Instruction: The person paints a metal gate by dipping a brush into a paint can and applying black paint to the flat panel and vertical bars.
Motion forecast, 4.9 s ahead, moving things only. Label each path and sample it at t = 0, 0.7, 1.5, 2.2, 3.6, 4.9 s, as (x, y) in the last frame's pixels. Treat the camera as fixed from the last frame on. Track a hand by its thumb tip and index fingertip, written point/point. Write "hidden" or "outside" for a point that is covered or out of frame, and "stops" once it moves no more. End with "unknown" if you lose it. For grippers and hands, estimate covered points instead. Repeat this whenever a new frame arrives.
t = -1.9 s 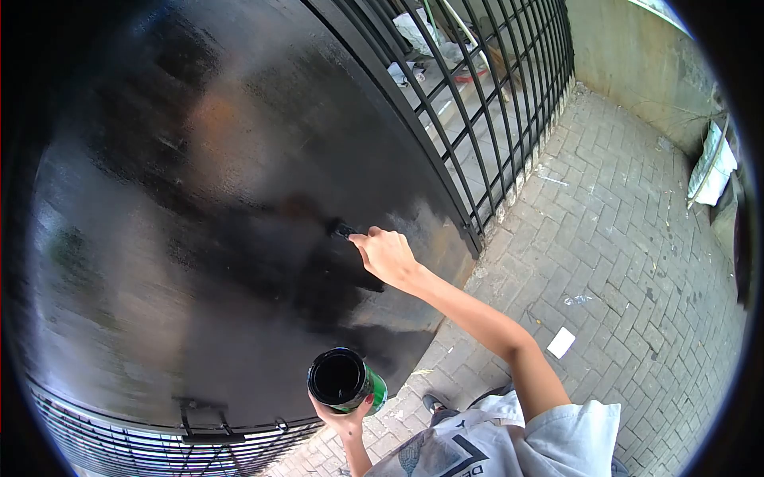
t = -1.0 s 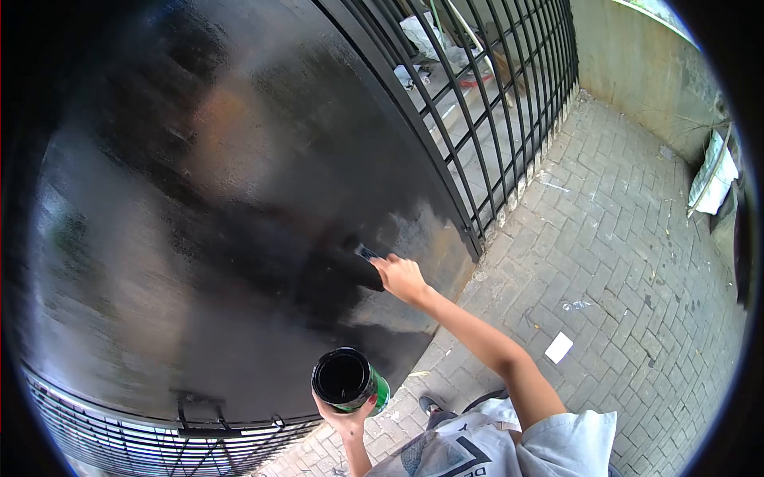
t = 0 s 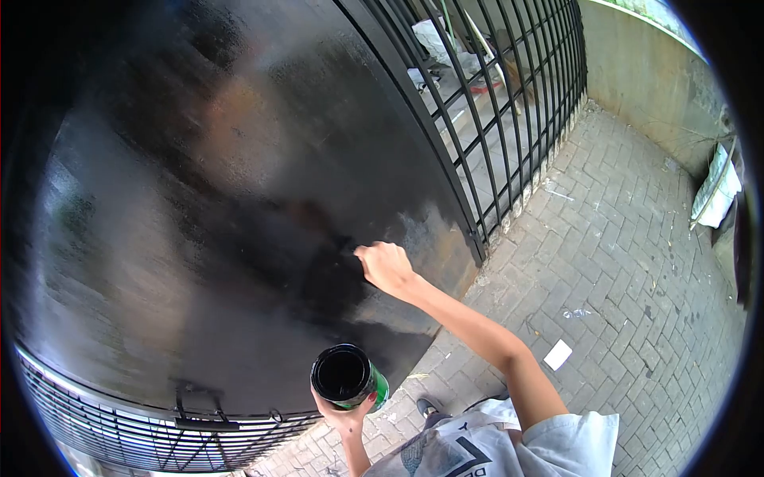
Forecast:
open can of black paint: (349, 378) (350, 379) (345, 381) (344, 379) (340, 384) (332, 384)
paintbrush with orange-tipped handle: (355, 249) (344, 239) (334, 245) (374, 273) (334, 266) (320, 257)
right hand: (373, 265)/(366, 258) (363, 254)/(355, 248) (361, 272)/(348, 255) (388, 294)/(379, 278) (352, 285)/(343, 273) (341, 270)/(334, 262)

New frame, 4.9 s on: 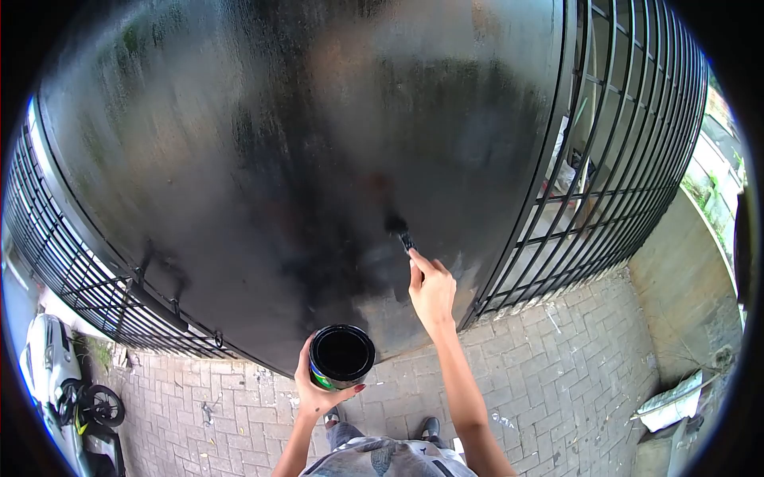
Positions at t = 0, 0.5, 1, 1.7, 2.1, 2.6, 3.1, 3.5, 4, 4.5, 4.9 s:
open can of black paint: (340, 358) (336, 364) (354, 357) (382, 354) (377, 348) (386, 344) (379, 349) (384, 353) stops
paintbrush with orange-tipped handle: (406, 242) (410, 293) (437, 289) (449, 301) (468, 239) (457, 267) (458, 262) (461, 259) (458, 259) (464, 263) (462, 275)
left hand: (362, 386)/(317, 335) (356, 391)/(315, 342) (369, 384)/(332, 332) (397, 382)/(359, 331) (393, 375)/(354, 325) (400, 373)/(363, 322) (393, 375)/(357, 325) (398, 380)/(360, 328) stops
right hand: (415, 266)/(414, 255) (416, 307)/(413, 302) (441, 305)/(438, 295) (447, 308)/(445, 301) (469, 263)/(468, 254) (458, 277)/(456, 271) (463, 277)/(459, 269) (465, 270)/(462, 264) (463, 271)/(460, 266) (466, 275)/(463, 269) (462, 288)/(460, 284)

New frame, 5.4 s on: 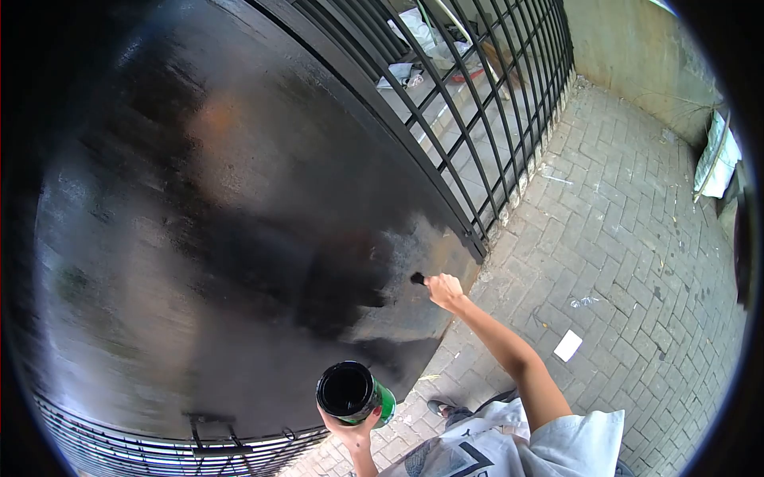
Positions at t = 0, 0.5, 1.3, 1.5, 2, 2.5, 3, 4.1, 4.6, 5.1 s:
open can of black paint: (353, 395) (352, 398) (327, 403) (325, 400) (329, 390) (331, 386) (338, 380) (392, 300) (446, 272) (490, 258)
paintbrush with orange-tipped handle: (424, 280) (384, 267) (390, 303) (410, 313) (383, 304) (350, 283) (459, 300) (422, 274) (530, 204) (569, 146)
left hand: (381, 407)/(326, 385) (379, 410)/(324, 387) (349, 420)/(305, 392) (346, 418)/(304, 389) (347, 408)/(308, 377) (351, 404)/(310, 374) (363, 397)/(318, 366) (416, 315)/(362, 301) (474, 268)/(451, 270) (502, 262)/(527, 252)
right hand: (427, 282)/(424, 280) (399, 283)/(390, 273) (405, 318)/(397, 309) (419, 326)/(412, 318) (396, 320)/(389, 309) (369, 302)/(361, 290) (467, 307)/(465, 301) (454, 264)/(436, 257) (567, 194)/(546, 200) (585, 156)/(572, 141)

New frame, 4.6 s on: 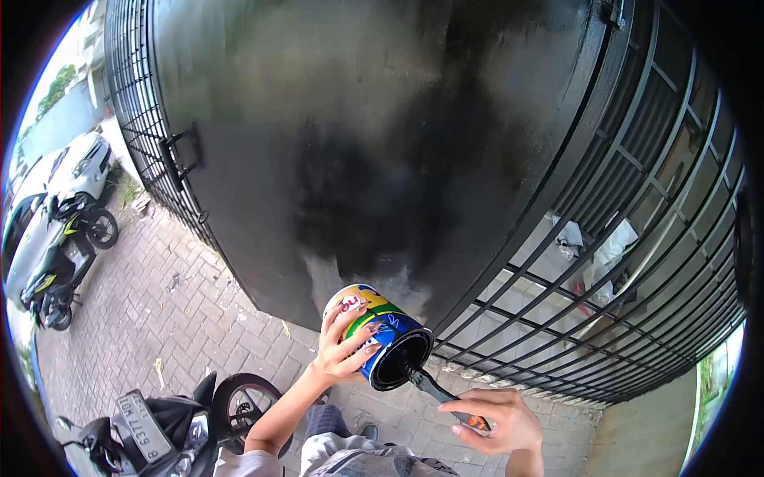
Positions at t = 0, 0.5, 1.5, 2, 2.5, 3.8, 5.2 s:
open can of black paint: (377, 337) (391, 373) (308, 359) (289, 337) (311, 331) (307, 335) (301, 342)
paintbrush with orange-tipped handle: (442, 396) (489, 422) (343, 389) (314, 336) (319, 326) (312, 337) (308, 293)
left hand: (386, 359)/(378, 343) (392, 382)/(398, 400) (313, 383)/(305, 353) (299, 363)/(272, 316) (323, 345)/(298, 319) (317, 346)/(296, 325) (310, 351)/(293, 328)
right hand: (455, 425)/(446, 408) (484, 435)/(491, 424) (334, 393)/(331, 386) (317, 338)/(318, 331) (326, 333)/(321, 326) (313, 343)/(310, 336) (307, 295)/(310, 295)

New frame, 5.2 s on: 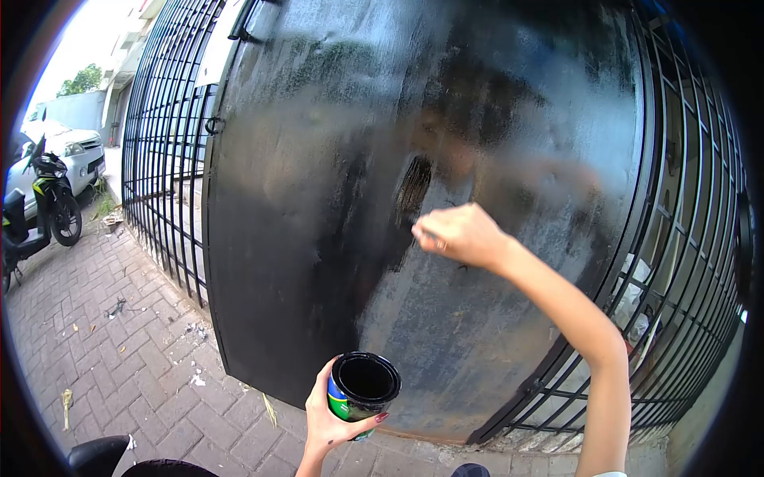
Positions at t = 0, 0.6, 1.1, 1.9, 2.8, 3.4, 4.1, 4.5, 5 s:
open can of black paint: (362, 392) (360, 390) (363, 391) hidden hidden (370, 392) (378, 393) stops
paintbrush with orange-tipped handle: (425, 234) (440, 246) (408, 276) (421, 190) (403, 221) (447, 196) (465, 202) (484, 150) (495, 178)
right hand: (420, 239)/(430, 238) (441, 259)/(450, 259) (415, 292)/(422, 287) (412, 203)/(427, 204) (398, 225)/(412, 223) (439, 211)/(450, 208) (458, 231)/(472, 223) (478, 169)/(490, 171) (490, 203)/(504, 206)

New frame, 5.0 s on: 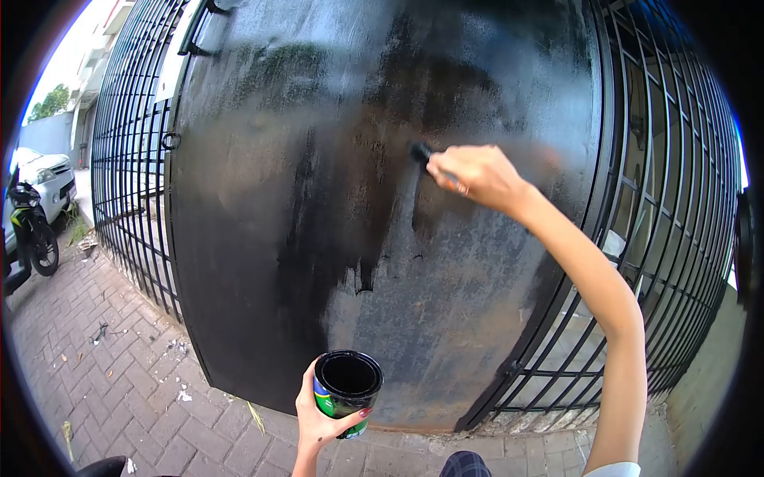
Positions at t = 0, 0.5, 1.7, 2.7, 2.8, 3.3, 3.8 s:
open can of black paint: (347, 390) (344, 389) (349, 393) (349, 394) (349, 394) (327, 395) (309, 391)
paintbrush with orange-tipped handle: (434, 165) (409, 168) (430, 147) (406, 193) (403, 130) (365, 193) (337, 272)
left hand: (369, 409)/(325, 360) (369, 408)/(322, 357) (373, 413)/(329, 361) (373, 414)/(329, 363) (372, 414)/(328, 363) (350, 419)/(303, 366) (335, 419)/(282, 364)
right hand: (432, 190)/(446, 192) (407, 180)/(422, 181) (433, 176)/(439, 170) (408, 204)/(419, 200) (402, 151)/(411, 145) (359, 205)/(372, 203) (341, 292)/(346, 286)

